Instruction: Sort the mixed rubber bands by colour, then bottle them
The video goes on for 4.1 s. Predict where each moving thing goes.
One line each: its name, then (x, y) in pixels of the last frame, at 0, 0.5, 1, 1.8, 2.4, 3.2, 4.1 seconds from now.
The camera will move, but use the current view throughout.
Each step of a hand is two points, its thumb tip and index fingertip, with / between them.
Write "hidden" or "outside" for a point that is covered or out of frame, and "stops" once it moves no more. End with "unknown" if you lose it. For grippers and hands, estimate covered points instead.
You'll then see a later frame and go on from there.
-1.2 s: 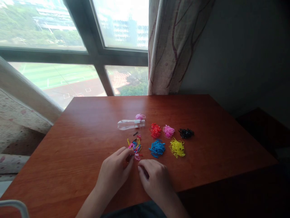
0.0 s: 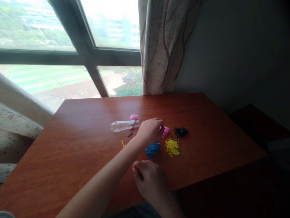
yellow rubber band: (121, 165) (121, 165) (121, 165) (121, 165) (122, 165) (173, 149) hidden
left hand: (161, 129)/(161, 129) (126, 152)/(127, 153) (119, 161)/(121, 161) stops
right hand: (137, 169)/(135, 173) (139, 167)/(134, 169) (140, 161)/(136, 159) (135, 163)/(130, 161) (126, 168)/(124, 169) (176, 149)/(176, 149) (169, 158)/(165, 157)

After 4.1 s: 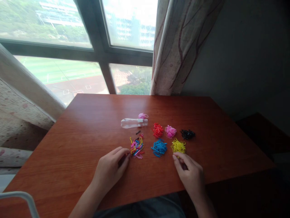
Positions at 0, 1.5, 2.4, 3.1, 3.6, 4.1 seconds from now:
pink rubber band: (139, 156) (139, 154) (172, 129) hidden hidden hidden
left hand: (129, 155)/(130, 155) (135, 157)/(139, 157) (171, 129)/(171, 130) (132, 153)/(135, 153) (129, 157)/(132, 156) (129, 157)/(133, 156)
right hand: (176, 157)/(173, 156) (148, 165)/(144, 167) (148, 164)/(144, 167) (148, 164)/(144, 166) (146, 160)/(142, 159) (146, 158)/(143, 156)

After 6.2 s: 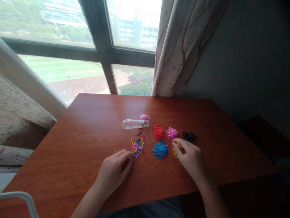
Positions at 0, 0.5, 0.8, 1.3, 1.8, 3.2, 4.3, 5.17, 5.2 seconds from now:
red rubber band: hidden hidden (144, 148) (159, 125) hidden hidden hidden hidden hidden
left hand: (129, 158)/(133, 159) (141, 157)/(141, 160) (142, 152)/(141, 156) (157, 125)/(155, 127) (149, 133)/(147, 135) (130, 159)/(134, 158) (135, 159)/(136, 159) (134, 157)/(136, 157) (134, 157)/(136, 157)
right hand: (174, 144)/(171, 143) (155, 165)/(150, 164) (154, 166)/(149, 167) (154, 165)/(149, 166) (153, 166)/(148, 167) (150, 163)/(146, 164) stops

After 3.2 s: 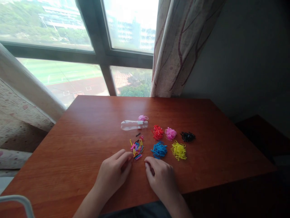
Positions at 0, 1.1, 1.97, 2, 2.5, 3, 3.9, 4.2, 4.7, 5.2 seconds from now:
blue rubber band: (138, 156) (138, 156) (138, 156) (138, 156) (157, 146) hidden hidden hidden hidden hidden
pink rubber band: (140, 157) (140, 157) (142, 162) (143, 161) (143, 161) (143, 161) (142, 161) (173, 135) hidden hidden
left hand: (130, 160)/(133, 159) (134, 159)/(135, 160) (133, 158)/(135, 158) (134, 158)/(136, 158) (156, 148)/(157, 149) (134, 151)/(135, 151) (129, 158)/(132, 158) (129, 158)/(133, 158) (129, 158)/(132, 158) (131, 160)/(133, 161)
right hand: (150, 164)/(145, 165) (150, 164)/(144, 164) (150, 164)/(145, 164) (150, 164)/(145, 165) (151, 165)/(149, 170) (150, 165)/(145, 166) (149, 160)/(147, 165) (176, 137)/(174, 139) (171, 145)/(169, 147) (148, 166)/(145, 170)

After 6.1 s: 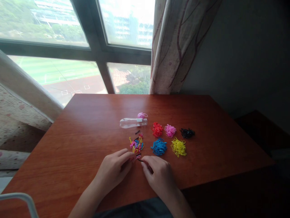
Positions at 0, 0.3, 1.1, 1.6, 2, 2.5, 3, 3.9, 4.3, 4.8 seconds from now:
black rubber band: (140, 160) (177, 138) (190, 132) (190, 132) hidden hidden hidden hidden hidden hidden
pink rubber band: (138, 156) (138, 156) (138, 156) (138, 156) (138, 156) (138, 156) (137, 159) (165, 130) hidden hidden
left hand: (131, 159)/(136, 159) (130, 157)/(133, 157) (129, 155)/(131, 154) (129, 155)/(131, 155) (128, 152)/(129, 150) (133, 159)/(135, 157) (132, 158)/(135, 158) (163, 134)/(162, 135) (170, 128)/(169, 129) (154, 133)/(154, 135)
right hand: (146, 162)/(141, 163) (180, 142)/(177, 140) (194, 133)/(192, 132) (193, 135)/(192, 133) (162, 155)/(158, 155) (151, 163)/(147, 164) stops

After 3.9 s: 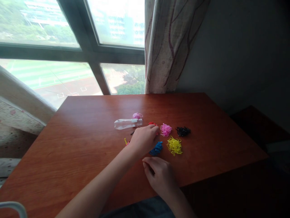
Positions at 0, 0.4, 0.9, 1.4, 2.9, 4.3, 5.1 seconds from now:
black rubber band: (133, 156) (133, 156) (133, 156) (133, 156) (183, 133) hidden hidden
left hand: (158, 134)/(158, 135) (165, 128)/(164, 128) (149, 133)/(149, 135) (124, 155)/(128, 155) (124, 156)/(128, 157) (127, 157)/(128, 156) (122, 154)/(124, 153)
right hand: (146, 163)/(142, 165) (147, 163)/(142, 164) (147, 163)/(142, 165) (146, 162)/(141, 162) (183, 137)/(183, 138) (146, 161)/(142, 163) (146, 161)/(141, 163)

